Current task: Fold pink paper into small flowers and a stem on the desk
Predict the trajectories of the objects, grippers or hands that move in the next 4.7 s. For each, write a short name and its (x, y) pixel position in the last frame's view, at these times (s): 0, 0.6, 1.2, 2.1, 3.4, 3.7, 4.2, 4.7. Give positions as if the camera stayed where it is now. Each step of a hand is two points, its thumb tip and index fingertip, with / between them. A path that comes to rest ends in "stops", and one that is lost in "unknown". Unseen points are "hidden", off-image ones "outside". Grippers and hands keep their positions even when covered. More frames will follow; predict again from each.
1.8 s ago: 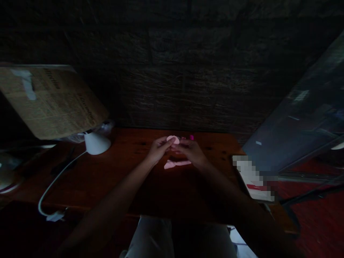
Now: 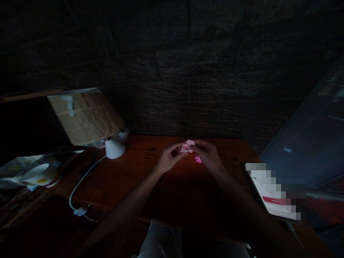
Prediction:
left hand: (187, 155)/(186, 144) (185, 154)/(185, 142) (182, 149)/(184, 144) (181, 149)/(183, 143) (179, 148)/(179, 142) stops

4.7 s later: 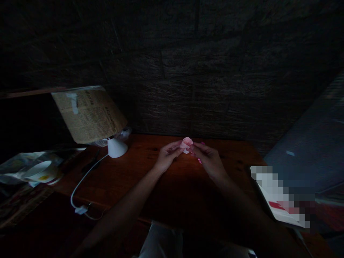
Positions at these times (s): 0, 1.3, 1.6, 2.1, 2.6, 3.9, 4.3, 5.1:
light pink paper flower with stem: (185, 145) (188, 151) (187, 152) (187, 155) (186, 155) (186, 154) (185, 153) (182, 153)
left hand: (184, 149)/(184, 142) (187, 156)/(190, 148) (189, 158)/(189, 147) (189, 161)/(190, 152) (187, 160)/(188, 154) (188, 158)/(189, 155) (188, 158)/(188, 155) (185, 152)/(188, 148)
right hand: (190, 147)/(186, 143) (191, 151)/(188, 150) (191, 152)/(189, 151) (192, 157)/(190, 157) (190, 157)/(187, 155) (186, 154)/(187, 155) (187, 153)/(187, 155) (190, 153)/(189, 147)

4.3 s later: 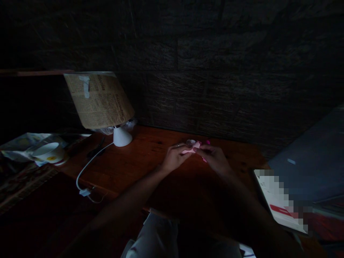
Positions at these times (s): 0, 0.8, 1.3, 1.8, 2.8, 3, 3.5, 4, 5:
light pink paper flower with stem: (192, 149) (189, 148) (190, 149) (191, 149) (197, 155) stops
left hand: (194, 154)/(194, 151) (193, 147)/(195, 144) (193, 146)/(196, 145) (192, 147)/(196, 147) (195, 158)/(196, 151) (195, 159)/(193, 154) (194, 156)/(192, 153) stops
right hand: (194, 149)/(193, 151) (198, 149)/(197, 143) (195, 149)/(193, 148) (207, 141)/(204, 141) (200, 155)/(198, 158) (199, 156)/(198, 160) (199, 154)/(196, 155) (200, 149)/(197, 152) (198, 153)/(193, 152)

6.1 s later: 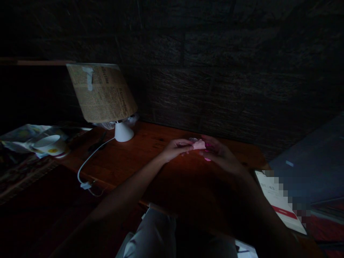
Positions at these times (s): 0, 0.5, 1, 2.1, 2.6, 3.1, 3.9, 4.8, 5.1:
right hand: (202, 152)/(201, 136) (198, 152)/(198, 139) (197, 149)/(198, 138) (196, 147)/(198, 145) (197, 147)/(198, 145) (203, 146)/(199, 144) (204, 143)/(200, 141) (202, 146)/(199, 147) (201, 145)/(199, 145)

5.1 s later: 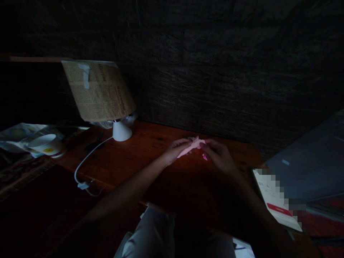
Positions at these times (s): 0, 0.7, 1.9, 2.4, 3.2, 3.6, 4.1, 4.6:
left hand: (194, 144)/(194, 144) (194, 146)/(195, 143) (196, 150)/(193, 146) (196, 150)/(193, 145) (195, 151)/(193, 142) (194, 150)/(192, 142) (195, 157)/(197, 149) (196, 153)/(196, 147)
right hand: (200, 144)/(198, 144) (198, 145)/(196, 144) (195, 147)/(195, 147) (196, 145)/(195, 147) (194, 151)/(195, 144) (194, 151)/(195, 143) (198, 151)/(195, 151) (202, 148)/(198, 146)

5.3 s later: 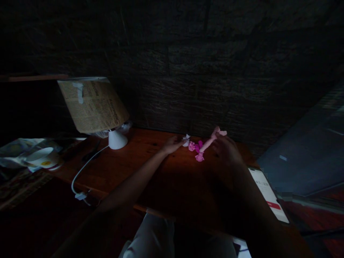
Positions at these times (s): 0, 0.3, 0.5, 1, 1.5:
left hand: (186, 142)/(183, 141) (187, 143)/(186, 141) (185, 148)/(184, 141) (185, 151)/(185, 143) (186, 153)/(185, 140)

